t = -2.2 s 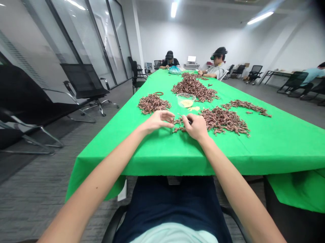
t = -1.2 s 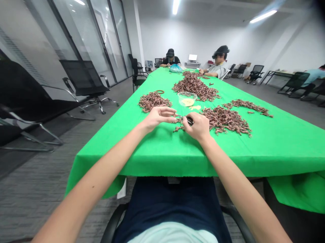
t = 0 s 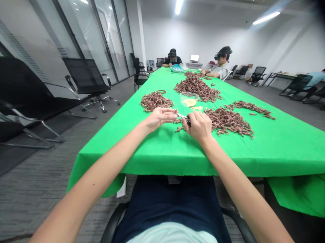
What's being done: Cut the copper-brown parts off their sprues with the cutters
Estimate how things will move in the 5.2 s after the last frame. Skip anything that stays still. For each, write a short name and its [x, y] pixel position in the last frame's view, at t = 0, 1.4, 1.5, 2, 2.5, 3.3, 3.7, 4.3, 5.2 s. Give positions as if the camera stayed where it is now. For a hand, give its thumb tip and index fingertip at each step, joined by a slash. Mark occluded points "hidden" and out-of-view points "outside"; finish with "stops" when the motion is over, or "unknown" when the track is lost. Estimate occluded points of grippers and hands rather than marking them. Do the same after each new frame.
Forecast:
copper-brown sprue with parts: [175, 115] [179, 117] [179, 117] [175, 113] [167, 118] [171, 115] [173, 113] [175, 112] [178, 116]

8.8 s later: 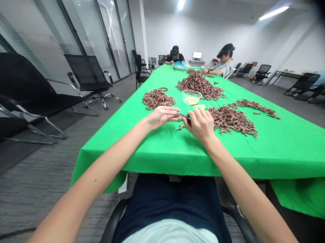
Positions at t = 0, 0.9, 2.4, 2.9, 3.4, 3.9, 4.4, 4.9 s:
black-handled cutters: [188, 119] [189, 120] [190, 120] [190, 120] [191, 121] [189, 121] [197, 116] [197, 116]
copper-brown sprue with parts: [179, 115] [181, 116] [180, 116] [179, 116] [167, 112] [161, 94] hidden hidden
left hand: [176, 114]/[180, 111] [179, 121]/[182, 109] [178, 120]/[180, 109] [179, 121]/[180, 110] [171, 117]/[169, 111] [165, 98]/[165, 92] [173, 112]/[173, 112] [183, 120]/[184, 118]
right hand: [183, 119]/[189, 120] [184, 119]/[187, 120] [184, 119]/[186, 121] [183, 119]/[186, 122] [184, 118]/[187, 122] [183, 120]/[186, 123] [191, 112]/[193, 119] [191, 112]/[192, 119]

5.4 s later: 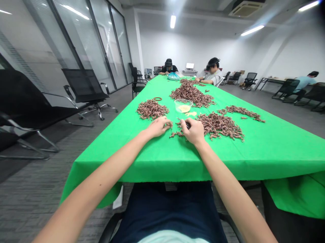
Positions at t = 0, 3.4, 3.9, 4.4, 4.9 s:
copper-brown sprue with parts: [168, 126] [162, 139] stops

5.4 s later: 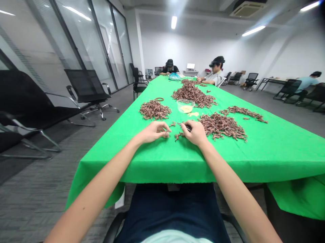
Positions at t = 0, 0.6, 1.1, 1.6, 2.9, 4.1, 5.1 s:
black-handled cutters: [187, 127] [184, 130] [181, 131] [181, 132] [180, 133] [182, 131] [181, 131]
right hand: [181, 125]/[184, 130] [179, 129]/[181, 132] [177, 130]/[179, 131] [176, 131]/[179, 130] [176, 132]/[178, 130] [177, 129]/[179, 132] [176, 129]/[179, 130]

